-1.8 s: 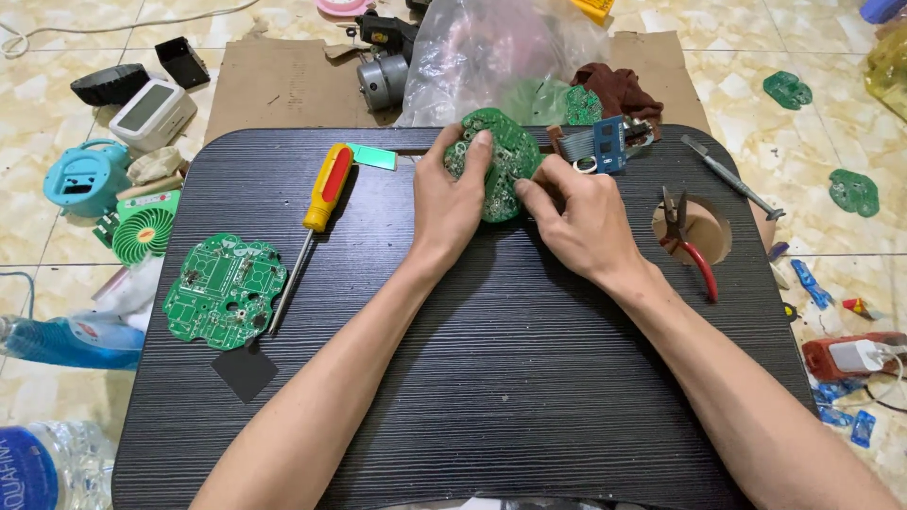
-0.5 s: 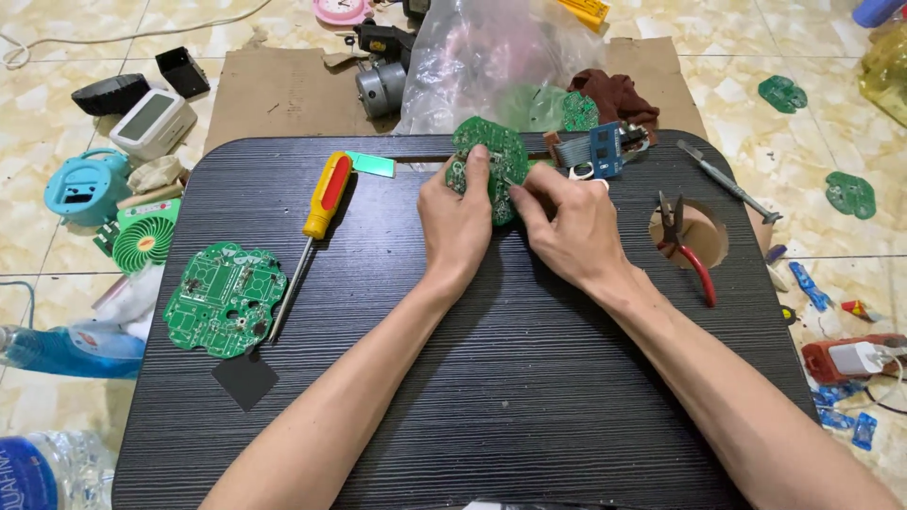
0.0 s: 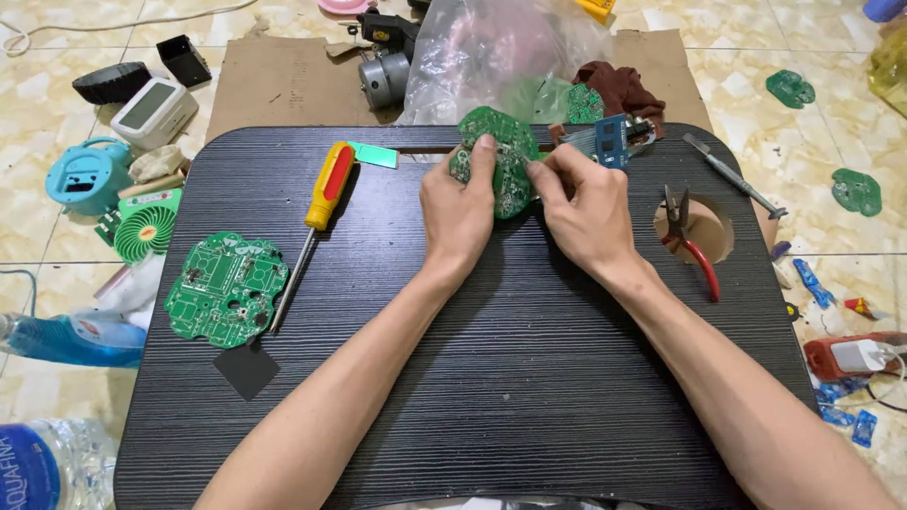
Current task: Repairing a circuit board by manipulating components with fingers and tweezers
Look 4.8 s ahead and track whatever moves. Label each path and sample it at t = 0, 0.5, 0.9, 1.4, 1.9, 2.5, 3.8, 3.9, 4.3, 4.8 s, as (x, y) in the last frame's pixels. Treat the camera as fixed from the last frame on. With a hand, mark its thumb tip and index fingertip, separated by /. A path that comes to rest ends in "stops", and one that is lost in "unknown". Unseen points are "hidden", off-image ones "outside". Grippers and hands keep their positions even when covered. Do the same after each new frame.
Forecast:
green scalloped circuit board: (502, 160) (489, 150) (489, 164) (493, 171) (495, 177) stops
metal tweezers: (553, 178) (540, 185) (535, 199) (525, 202) (528, 205) (529, 207) (512, 212) stops
left hand: (486, 146)/(499, 185) (480, 123)/(491, 136) (480, 136)/(464, 118) (491, 142)/(486, 110) (493, 145)/(495, 120) stops
right hand: (532, 166)/(535, 184) (516, 173)/(525, 182) (508, 185)/(517, 187) (503, 194)/(514, 195) (507, 195)/(516, 199) (507, 201)/(517, 204) (504, 208)/(514, 220) stops

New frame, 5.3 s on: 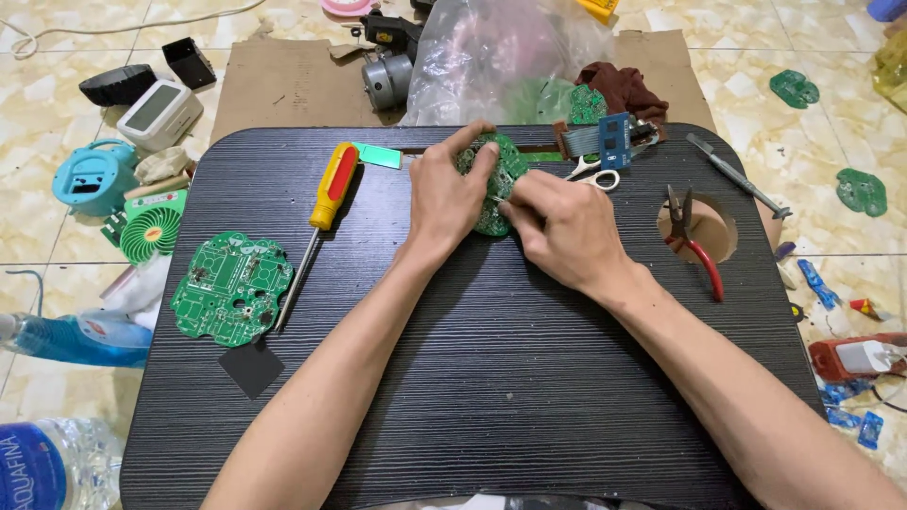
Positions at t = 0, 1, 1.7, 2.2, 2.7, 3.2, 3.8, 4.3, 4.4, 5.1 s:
green scalloped circuit board: (497, 180) (497, 178) (482, 164) (466, 148) (474, 149) (478, 150) (481, 151) (487, 149) (491, 150) (482, 153)
metal tweezers: (516, 207) (513, 205) (534, 150) (529, 165) (532, 185) (533, 188) (531, 187) (527, 175) (525, 175) (532, 158)
left hand: (494, 146)/(496, 124) (494, 146)/(494, 122) (465, 130)/(464, 106) (442, 129)/(416, 116) (451, 129)/(438, 130) (462, 134)/(443, 135) (469, 128)/(433, 131) (474, 126)/(437, 126) (479, 123)/(443, 122) (466, 124)/(432, 124)
right hand: (507, 204)/(518, 214) (503, 208)/(512, 208) (536, 152)/(539, 161) (512, 166)/(512, 163) (513, 182)/(520, 181) (517, 183)/(523, 184) (516, 185)/(523, 186) (520, 184)/(526, 189) (520, 182)/(526, 193) (528, 170)/(535, 181)

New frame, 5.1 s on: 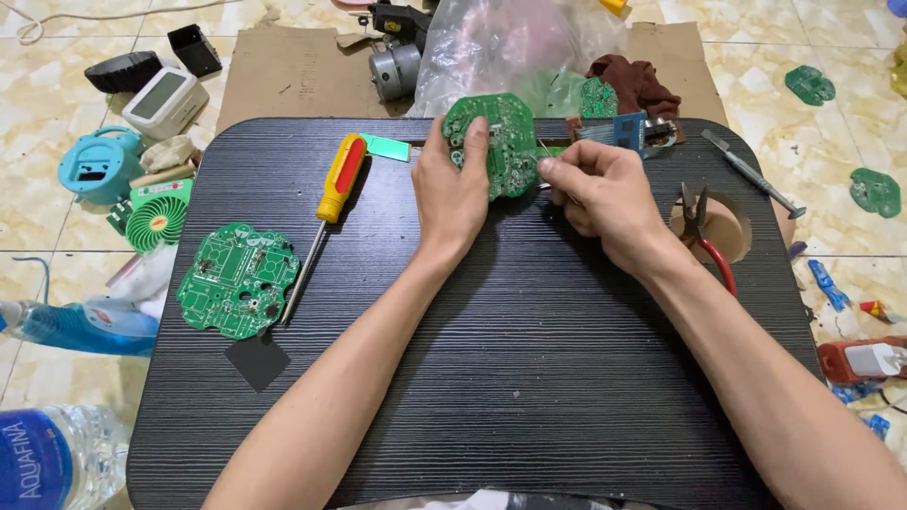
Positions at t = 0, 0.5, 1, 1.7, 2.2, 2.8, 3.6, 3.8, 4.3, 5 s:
green scalloped circuit board: (495, 144) (492, 141) (491, 142) (499, 149) (524, 140) (485, 134) (444, 120) (458, 132) (454, 131) (449, 135)
metal tweezers: (546, 150) (533, 168) (539, 143) (539, 174) (546, 175) (559, 152) (529, 222) (554, 181) (555, 187) (517, 198)
left hand: (479, 114)/(444, 115) (478, 112)/(441, 114) (483, 109)/(445, 110) (493, 125)/(469, 105) (522, 130)/(512, 130) (460, 120)/(457, 119) (411, 114)/(406, 107) (425, 118)/(426, 118) (435, 131)/(415, 127) (435, 128)/(409, 128)
right hand: (541, 163)/(547, 175) (519, 175)/(522, 153) (547, 148)/(537, 147) (524, 178)/(524, 163) (529, 173)/(531, 171) (550, 164)/(545, 170) (496, 177)/(496, 199) (549, 115)/(543, 126) (546, 139)/(528, 160) (504, 148)/(491, 171)

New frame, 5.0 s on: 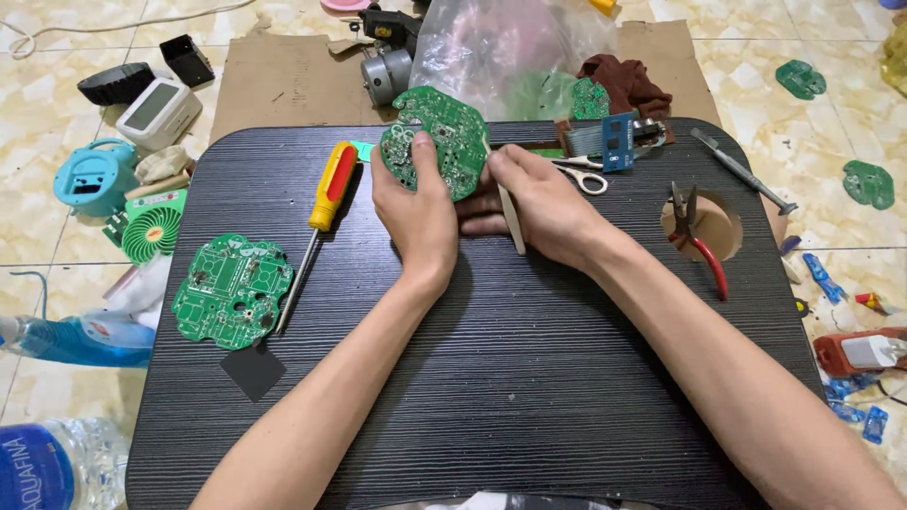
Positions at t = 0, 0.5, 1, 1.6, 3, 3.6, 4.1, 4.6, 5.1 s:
green scalloped circuit board: (438, 142) (465, 134) (481, 147) (486, 140) (508, 141) (507, 140) (509, 138) (512, 133) (516, 136)
metal tweezers: (507, 203) (543, 144) (573, 151) (616, 148) (554, 171) (555, 172) (547, 178) stops
left hand: (423, 136)/(398, 136) (453, 124)/(416, 125) (465, 141)/(445, 132) (490, 141)/(463, 127) (524, 160)/(511, 148) (522, 167)/(506, 138) (521, 183)/(515, 159) (500, 157)/(513, 152) (507, 169)/(515, 155)
right hand: (493, 153)/(481, 176) (533, 139)/(527, 143) (572, 156)/(566, 172) (603, 156)/(605, 168) (533, 160)/(546, 166) (532, 163)/(552, 171) (522, 171)/(539, 179) (522, 169)/(541, 181) (526, 168)/(540, 189)

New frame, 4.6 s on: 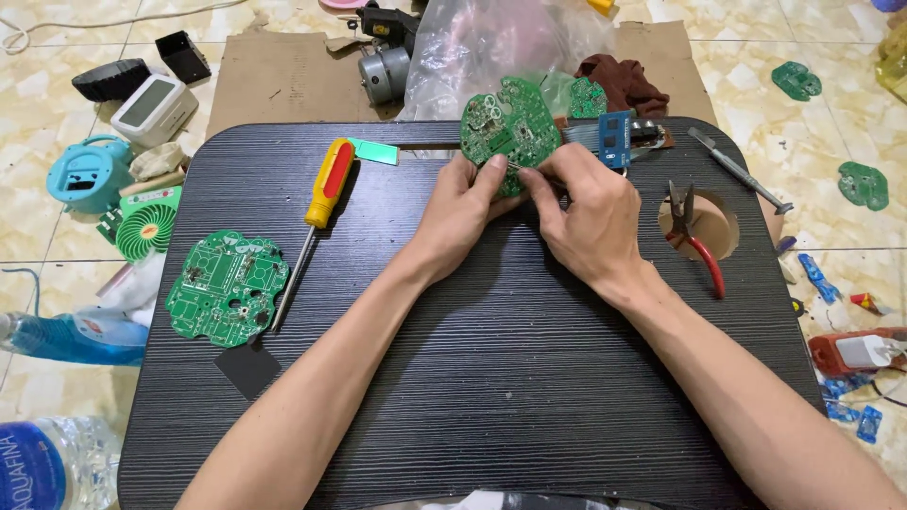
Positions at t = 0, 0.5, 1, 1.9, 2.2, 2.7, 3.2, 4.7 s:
metal tweezers: (547, 178) (547, 176) (545, 173) (542, 184) (521, 190) (540, 188) (541, 186) (517, 188)
left hand: (498, 157)/(511, 153) (505, 169)/(513, 155) (524, 170)/(522, 148) (490, 128)/(508, 131) (484, 129)/(501, 137) (486, 129)/(498, 134) (487, 128)/(502, 132) (486, 126)/(497, 139)
right hand: (520, 169)/(539, 182) (524, 168)/(538, 189) (527, 167)/(536, 183) (518, 179)/(536, 192) (517, 188)/(532, 205) (514, 181)/(536, 193) (515, 179)/(532, 191) (512, 187)/(533, 204)

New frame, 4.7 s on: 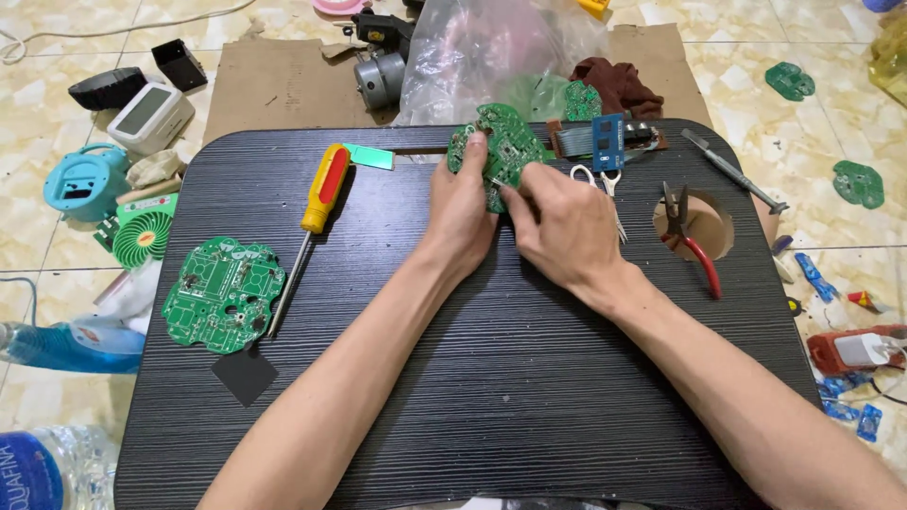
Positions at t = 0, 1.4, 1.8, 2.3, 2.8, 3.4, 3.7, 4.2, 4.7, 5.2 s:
metal tweezers: (510, 190) (523, 186) (522, 191) (523, 186) (521, 188) (494, 178) (502, 190) (520, 189) stops
left hand: (479, 129)/(490, 142) (477, 127)/(488, 134) (481, 126)/(490, 140) (485, 109)/(461, 140) (475, 124)/(485, 139) (472, 128)/(484, 136) (478, 120)/(472, 139) (476, 126)/(487, 138) stops

